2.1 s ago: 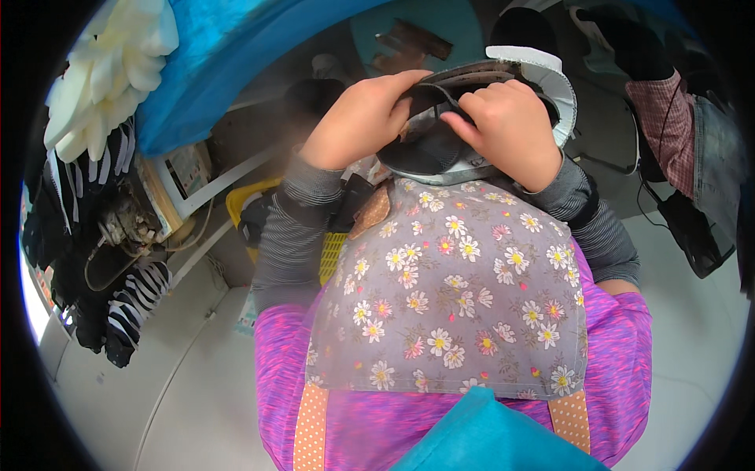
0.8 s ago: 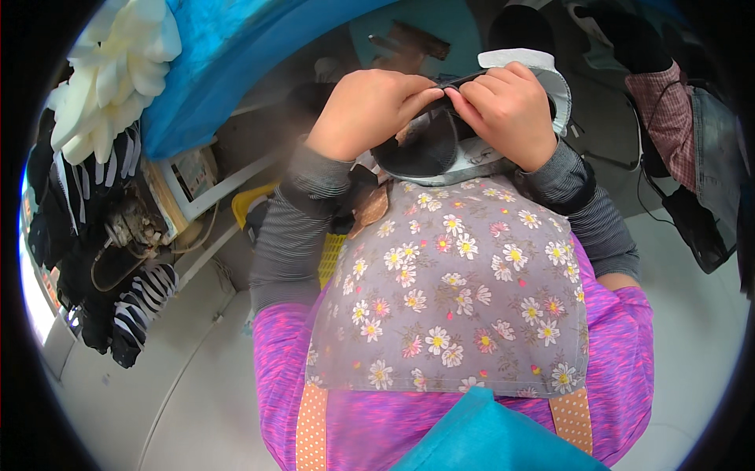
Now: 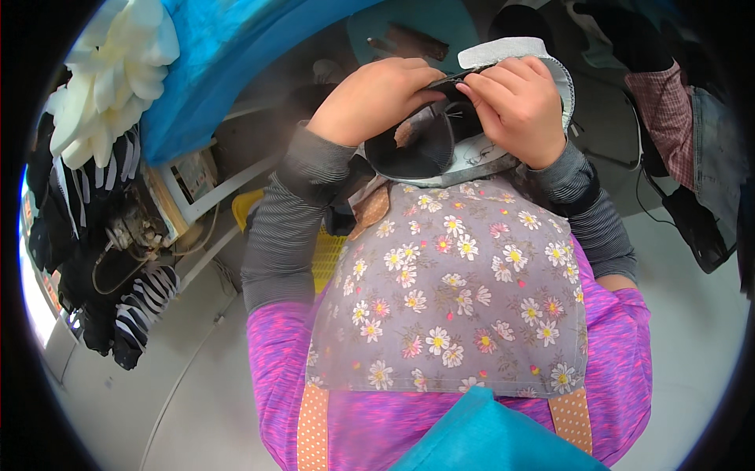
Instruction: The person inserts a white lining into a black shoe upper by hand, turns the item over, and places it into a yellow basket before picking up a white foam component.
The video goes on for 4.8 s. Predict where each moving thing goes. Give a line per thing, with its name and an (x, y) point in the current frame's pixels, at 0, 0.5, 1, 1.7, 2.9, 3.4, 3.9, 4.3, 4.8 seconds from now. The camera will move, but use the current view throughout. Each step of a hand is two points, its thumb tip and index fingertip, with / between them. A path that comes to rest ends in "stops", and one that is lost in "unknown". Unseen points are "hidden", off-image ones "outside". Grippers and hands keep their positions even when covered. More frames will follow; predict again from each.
black shoe upper with white edging: (454, 120) (447, 115) (450, 112) (448, 96) (349, 175) (332, 162) (327, 164) (343, 175) (347, 177)
left hand: (435, 97)/(436, 76) (429, 94)/(419, 80) (439, 98)/(424, 81) (417, 49)/(387, 58) (341, 142)/(327, 152) (375, 154)/(359, 159) (371, 153)/(366, 150) (352, 145)/(345, 145) (348, 140)/(341, 145)
right hand: (466, 92)/(475, 88) (473, 85)/(492, 71) (484, 60)/(498, 56) (465, 19)/(494, 8) (383, 135)/(361, 109) (396, 126)/(381, 115) (390, 125)/(379, 114) (381, 136)/(371, 119) (376, 133)/(363, 124)

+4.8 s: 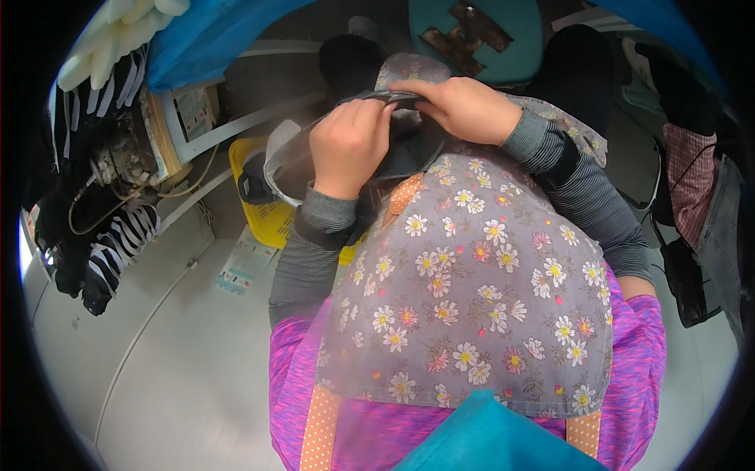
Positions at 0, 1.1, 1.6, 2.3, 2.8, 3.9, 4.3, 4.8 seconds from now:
black shoe upper with white edging: (375, 147) (373, 145) (369, 142) (362, 132) (356, 133) (356, 131) stops
left hand: (388, 108)/(380, 111) (384, 98)/(371, 105) (371, 103)/(361, 109) (359, 118)/(342, 123) (339, 104)/(327, 117) (323, 120)/(302, 118) (298, 103)/(272, 105) (312, 109)/(287, 98)
right hand: (418, 108)/(404, 94) (399, 100)/(388, 85) (388, 97)/(382, 84) (390, 83)/(383, 74) (384, 88)/(372, 79) (367, 87)/(359, 75) (377, 84)/(370, 74) (328, 97)/(354, 76)

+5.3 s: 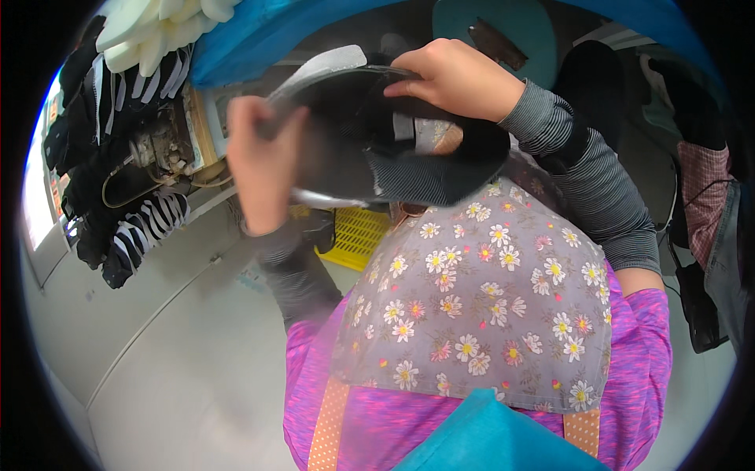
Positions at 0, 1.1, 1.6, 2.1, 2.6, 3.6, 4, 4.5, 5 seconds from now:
black shoe upper with white edging: (380, 135) (286, 74) (280, 68) (261, 84) (222, 138) (322, 230) (311, 226) (607, 102) (620, 163)
left hand: (295, 109)/(269, 102) (311, 76)/(335, 36) (281, 60)/(320, 24) (293, 64)/(328, 31) (267, 55)/(297, 21) (310, 73)/(324, 41) (286, 60)/(331, 27) (461, 46)/(476, 29) (510, 134)/(512, 91)
right hand: (394, 91)/(401, 76) (381, 34)/(377, 32) (355, 33)/(367, 14) (364, 68)/(373, 44) (368, 88)/(379, 54) (384, 89)/(420, 41) (381, 81)/(417, 38) unknown

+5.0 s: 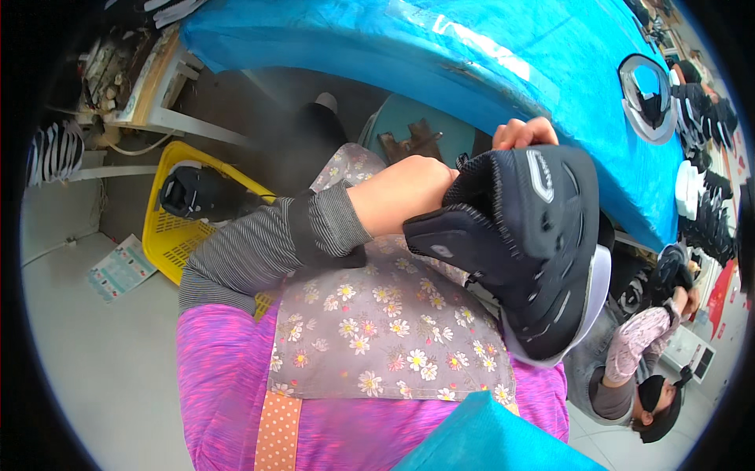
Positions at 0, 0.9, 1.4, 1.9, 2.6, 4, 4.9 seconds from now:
black shoe upper with white edging: (519, 241) (514, 218) (513, 226) (519, 214) (503, 218) (507, 209) (538, 252)
left hand: (444, 214)/(452, 186) (480, 155)/(468, 144) (478, 225)/(463, 204) (474, 248)/(446, 227) (464, 201)/(456, 201) (469, 223)/(427, 211) (483, 219)/(463, 201)
right hand: (521, 152)/(516, 137) (525, 144)/(537, 120) (511, 166)/(491, 165) (514, 146)/(490, 158) (498, 132)/(490, 129) (467, 168)/(450, 168) (524, 178)/(516, 168)

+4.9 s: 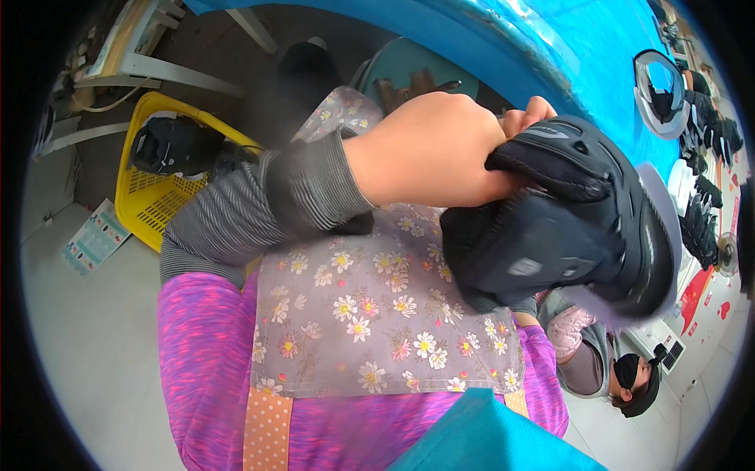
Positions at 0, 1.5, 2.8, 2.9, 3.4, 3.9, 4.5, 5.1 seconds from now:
black shoe upper with white edging: (560, 224) (562, 209) (519, 135) (487, 132) (414, 36) (420, 37) (304, 111) (286, 75)
left hand: (508, 179)/(484, 156) (471, 164)/(460, 149) (473, 94)/(489, 73) (484, 96)/(503, 69) (411, 4)/outside (423, 7)/(431, 9) (428, 29)/(423, 2) outside
right hand: (554, 143)/(542, 129) (558, 145)/(547, 126) (512, 96)/(514, 78) (501, 83)/(507, 67) (503, 65)/(509, 55) (512, 47)/(563, 57) (462, 76)/(467, 57) (473, 60)/(480, 61)

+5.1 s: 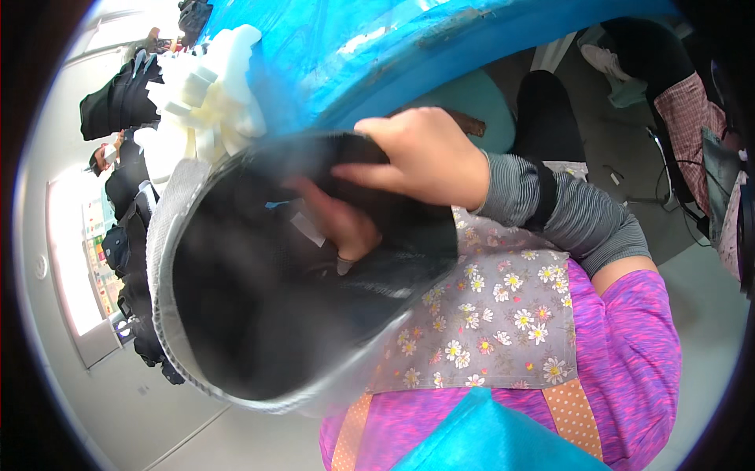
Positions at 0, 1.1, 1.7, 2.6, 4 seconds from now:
black shoe upper with white edging: (301, 265) (344, 238) (389, 257) (524, 138) (527, 169)
left hand: (281, 183)/(318, 139) (290, 165)/(327, 137) (402, 169)/(402, 144) (435, 146)/(440, 152) (483, 209)/(449, 203)
right hand: (347, 174)/(370, 145) (360, 159)/(381, 133) (366, 131)/(374, 105) (439, 122)/(431, 96) (448, 97)/(454, 87)

